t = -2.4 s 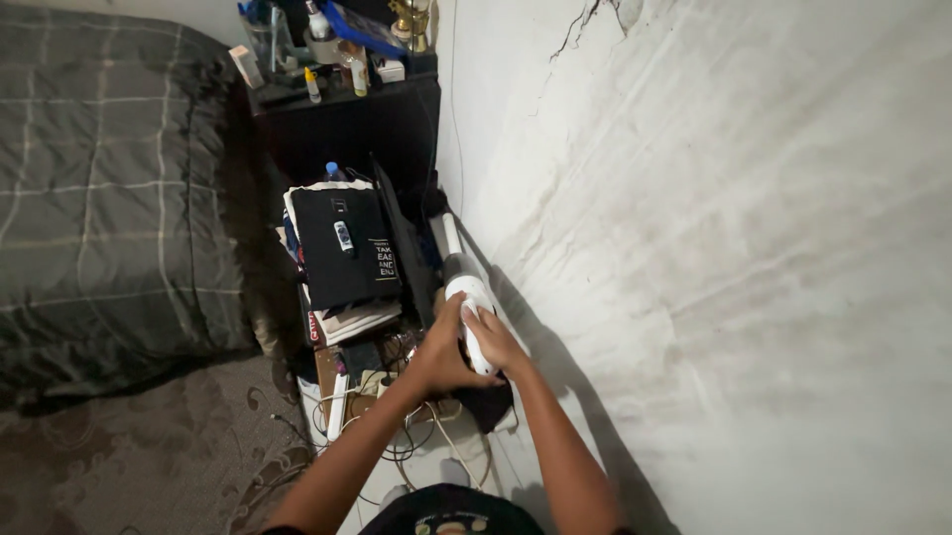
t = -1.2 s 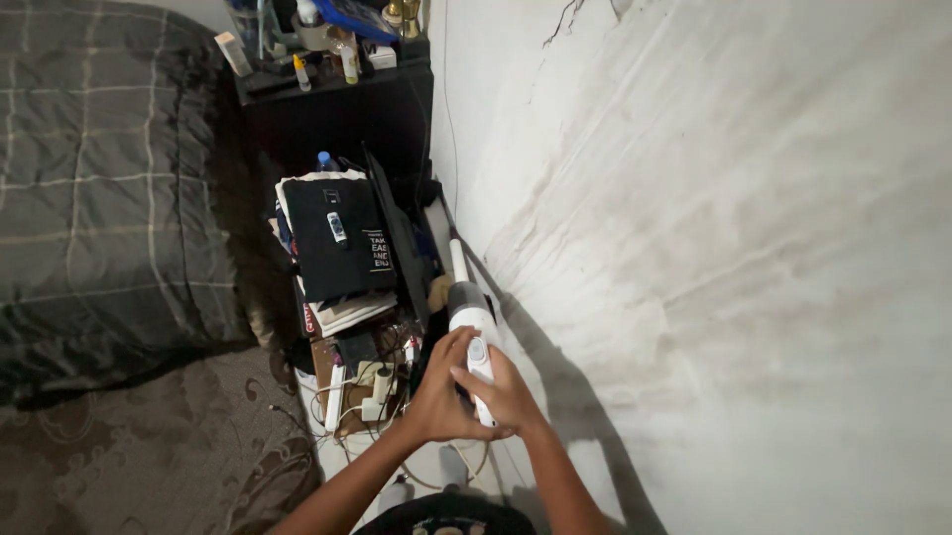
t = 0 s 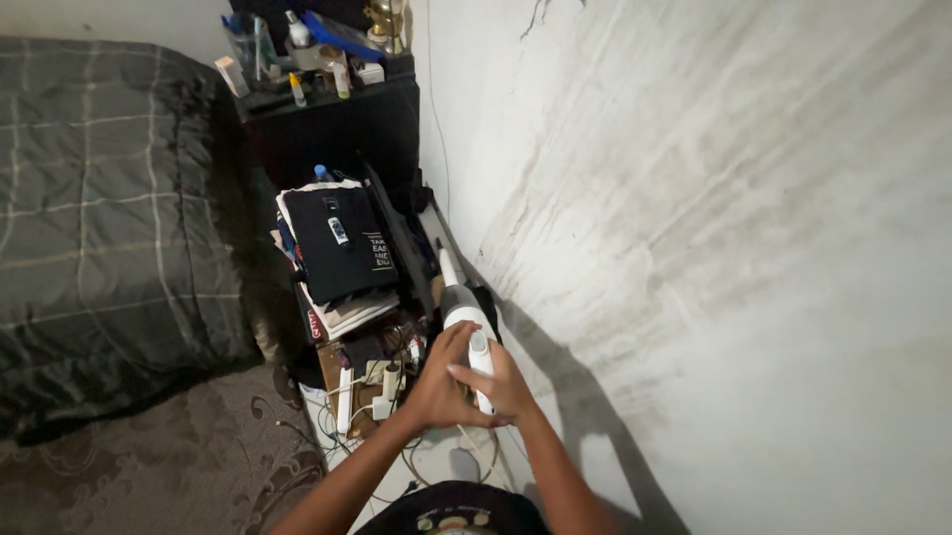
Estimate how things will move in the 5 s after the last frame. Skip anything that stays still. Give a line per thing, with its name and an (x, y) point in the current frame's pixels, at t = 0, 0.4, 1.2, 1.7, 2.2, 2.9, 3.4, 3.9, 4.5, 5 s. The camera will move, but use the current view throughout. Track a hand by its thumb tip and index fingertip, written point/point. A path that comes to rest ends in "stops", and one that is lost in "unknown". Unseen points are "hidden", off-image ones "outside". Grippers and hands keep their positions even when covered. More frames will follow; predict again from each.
white handheld vacuum body: (467, 327) (475, 279) (473, 246) (475, 258) (468, 292) (457, 336) (450, 385) (469, 421) (450, 422) (457, 423)
white extension tube with black crevice nozzle: (445, 262) (448, 222) (448, 190) (452, 201) (452, 229) (438, 267) (440, 308) (463, 345) (433, 345) (443, 347)
left hand: (500, 422)/(477, 324) (510, 360)/(479, 277) (499, 316)/(476, 240) (506, 333)/(481, 254) (496, 383)/(472, 291) (485, 443)/(463, 337) (463, 512)/(454, 389) outside/(462, 415) outside/(445, 424) outside/(456, 426)
right hand: (455, 370)/(456, 350) (464, 313)/(463, 301) (463, 266)/(464, 264) (465, 287)/(460, 272) (452, 326)/(454, 316) (446, 373)/(446, 361) (435, 420)/(437, 411) (441, 452)/(449, 437) (430, 466)/(438, 443) (436, 479)/(440, 444)

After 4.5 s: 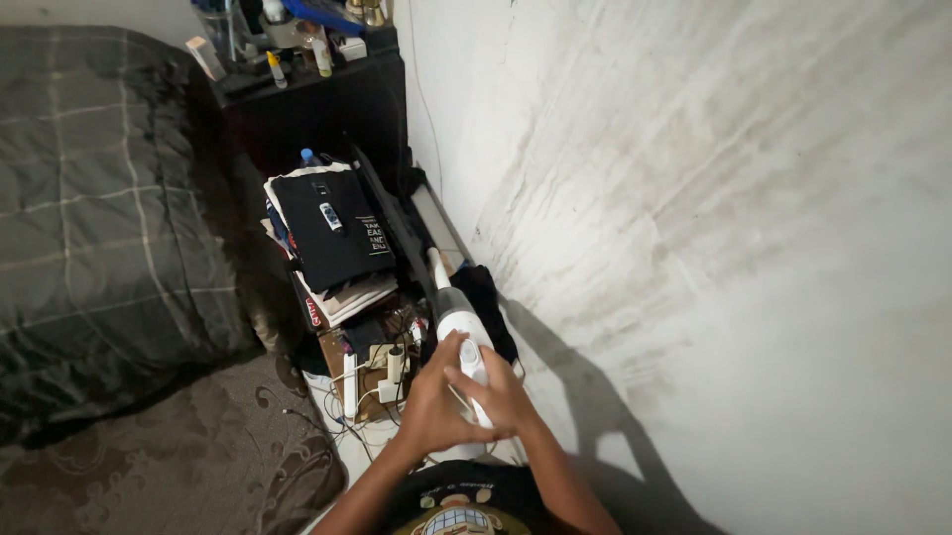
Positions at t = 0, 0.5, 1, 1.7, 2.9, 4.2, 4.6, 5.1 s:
white handheld vacuum body: (461, 331) (468, 328) (474, 301) (473, 256) (492, 311) (520, 368) (518, 372) (478, 411)
white extension tube with black crevice nozzle: (436, 263) (445, 261) (451, 235) (441, 196) (433, 242) (457, 298) (448, 295) (383, 338)
left hand: (503, 432)/(457, 333) (501, 433)/(467, 331) (510, 401)/(478, 304) (518, 333)/(471, 254) (576, 414)/(512, 311) (607, 484)/(538, 369) (615, 496)/(547, 379) (592, 528)/(512, 418)
right hand: (448, 370)/(452, 355) (455, 376)/(455, 351) (462, 347)/(467, 327) (469, 269)/(466, 282) (507, 369)/(496, 341) (536, 454)/(521, 399) (545, 468)/(527, 397) (522, 523)/(494, 431)

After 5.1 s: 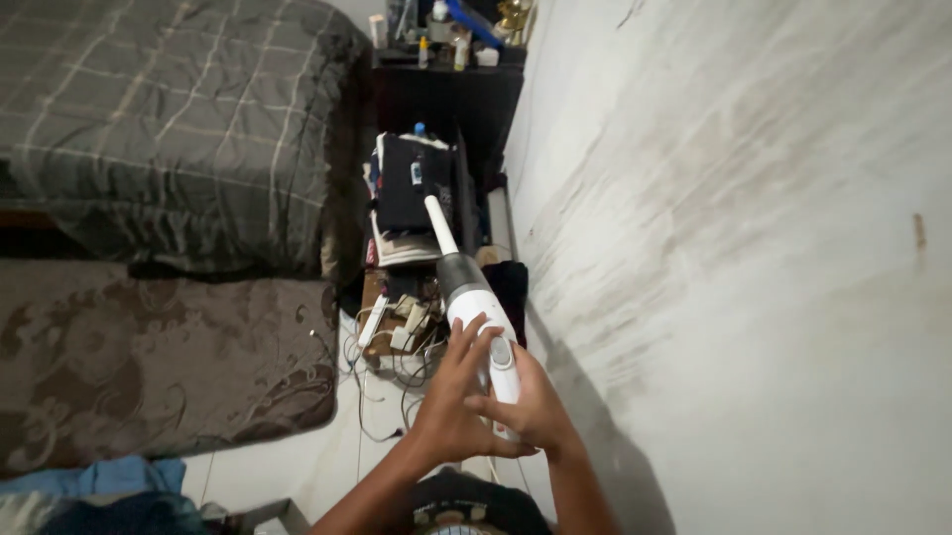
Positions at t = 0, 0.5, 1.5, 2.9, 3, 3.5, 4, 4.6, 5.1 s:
white handheld vacuum body: (476, 312) (392, 347) (187, 399) (157, 397) (158, 395) (186, 352) (243, 297) (231, 296) (170, 351)
white extension tube with black crevice nozzle: (437, 217) (363, 245) (106, 321) (79, 392) (79, 391) (127, 339) (220, 258) (196, 263) (117, 330)
left hand: (523, 452)/(499, 333) (429, 479)/(400, 376) (262, 498)/(202, 414) (220, 411)/(154, 395) (221, 406)/(156, 387) (232, 372)/(193, 342) (252, 339)/(239, 297) (257, 328)/(223, 298) (219, 375)/(163, 351)
right hand: (471, 402)/(478, 346) (355, 456)/(379, 378) (184, 497)/(207, 438) (167, 405)/(197, 412) (172, 399)/(197, 407) (202, 354)/(220, 366) (245, 308)/(257, 325) (235, 300)/(248, 323) (183, 352)/(199, 373)

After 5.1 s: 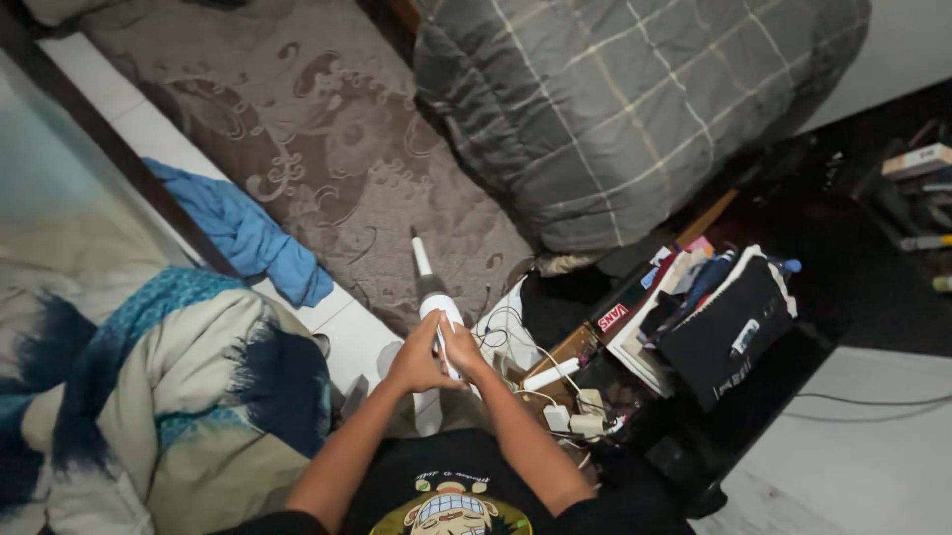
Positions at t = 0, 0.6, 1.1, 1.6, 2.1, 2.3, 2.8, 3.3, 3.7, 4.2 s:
white handheld vacuum body: (439, 309) (361, 318) (363, 306) (426, 284) (412, 208) (401, 169) (365, 28) outside outside outside
white extension tube with black crevice nozzle: (419, 251) (322, 263) (324, 251) (420, 228) (397, 137) (375, 104) outside outside outside outside
left hand: (462, 388)/(437, 310) (394, 390)/(361, 319) (393, 377)/(370, 306) (425, 356)/(427, 282) (426, 292)/(420, 211) (423, 243)/(403, 165) (422, 103)/(366, 5) outside outside outside
right hand: (444, 315)/(438, 336) (367, 323)/(366, 341) (373, 309)/(379, 333) (430, 286)/(423, 308) (431, 209)/(409, 237) (411, 167)/(398, 200) (381, 38)/(376, 76) outside outside outside

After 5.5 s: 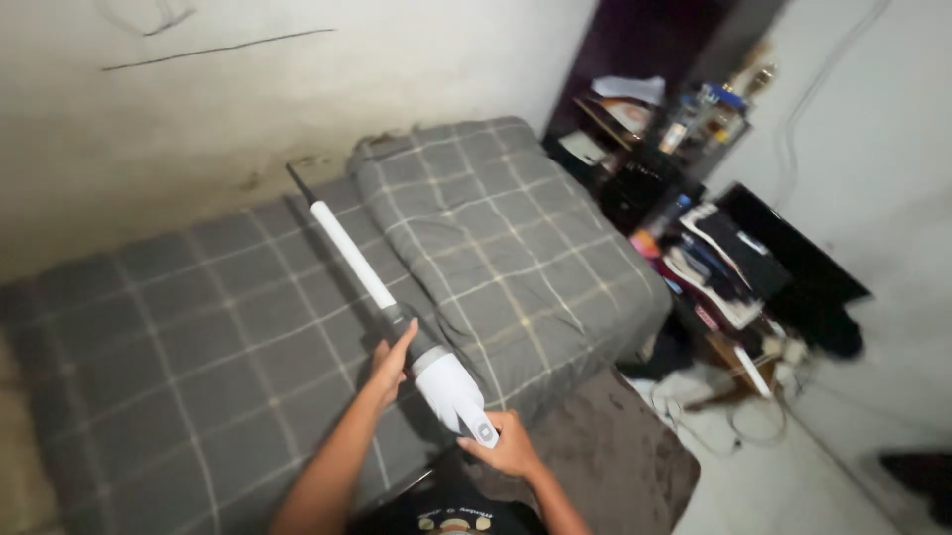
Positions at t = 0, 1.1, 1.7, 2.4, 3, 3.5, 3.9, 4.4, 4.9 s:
white handheld vacuum body: (443, 382) outside outside outside outside outside outside outside (566, 517)
white extension tube with black crevice nozzle: (341, 239) (528, 313) (559, 331) (562, 323) (520, 317) (515, 314) (512, 315) (480, 299) (490, 331)
left hand: (414, 325)/(410, 328) (511, 399)/(503, 425) (559, 397)/(568, 403) (565, 391)/(570, 397) (531, 365)/(537, 381) (533, 368)/(528, 385) (529, 369)/(526, 388) (509, 337)/(504, 357) (488, 366)/(478, 391)
right hand: (465, 442)/(471, 434) (543, 434)/(519, 444) (568, 461)/(550, 468) (568, 456)/(556, 454) (539, 457)/(529, 446) (532, 454)/(522, 445) (528, 456)/(522, 444) (512, 473)/(516, 454) (528, 431)/(522, 426)

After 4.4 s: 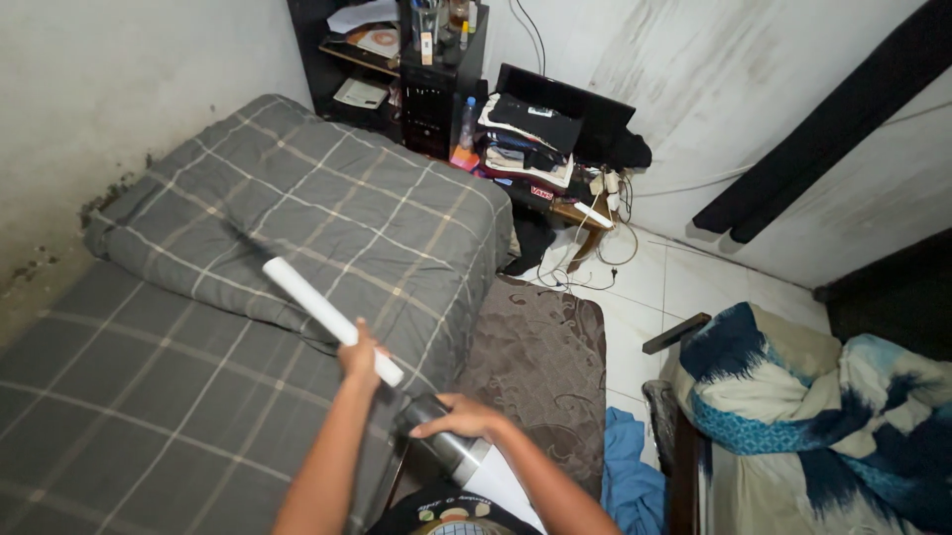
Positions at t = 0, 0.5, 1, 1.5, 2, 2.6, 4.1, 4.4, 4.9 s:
white handheld vacuum body: (480, 468) (463, 448) (346, 397) (272, 442) (284, 452) (289, 453) (308, 462) stops
white extension tube with black crevice nozzle: (309, 300) (333, 327) (253, 360) (209, 387) (230, 394) (301, 374) (398, 380) (391, 386) (414, 372)
left hand: (361, 317)/(369, 338) (351, 358)/(358, 386) (256, 405)/(273, 438) (206, 453)/(198, 453) (211, 476)/(210, 470) (276, 448)/(269, 439) (433, 363)/(439, 349) (427, 374)/(432, 367) (451, 363)/(453, 346)
right hand: (419, 436)/(421, 415) (414, 392)/(414, 387) (392, 305)/(378, 317) (338, 363)/(348, 378) (338, 389)/(345, 410) (363, 375)/(376, 375) (481, 323)/(479, 341) (473, 316)/(473, 340) (501, 317)/(495, 337)

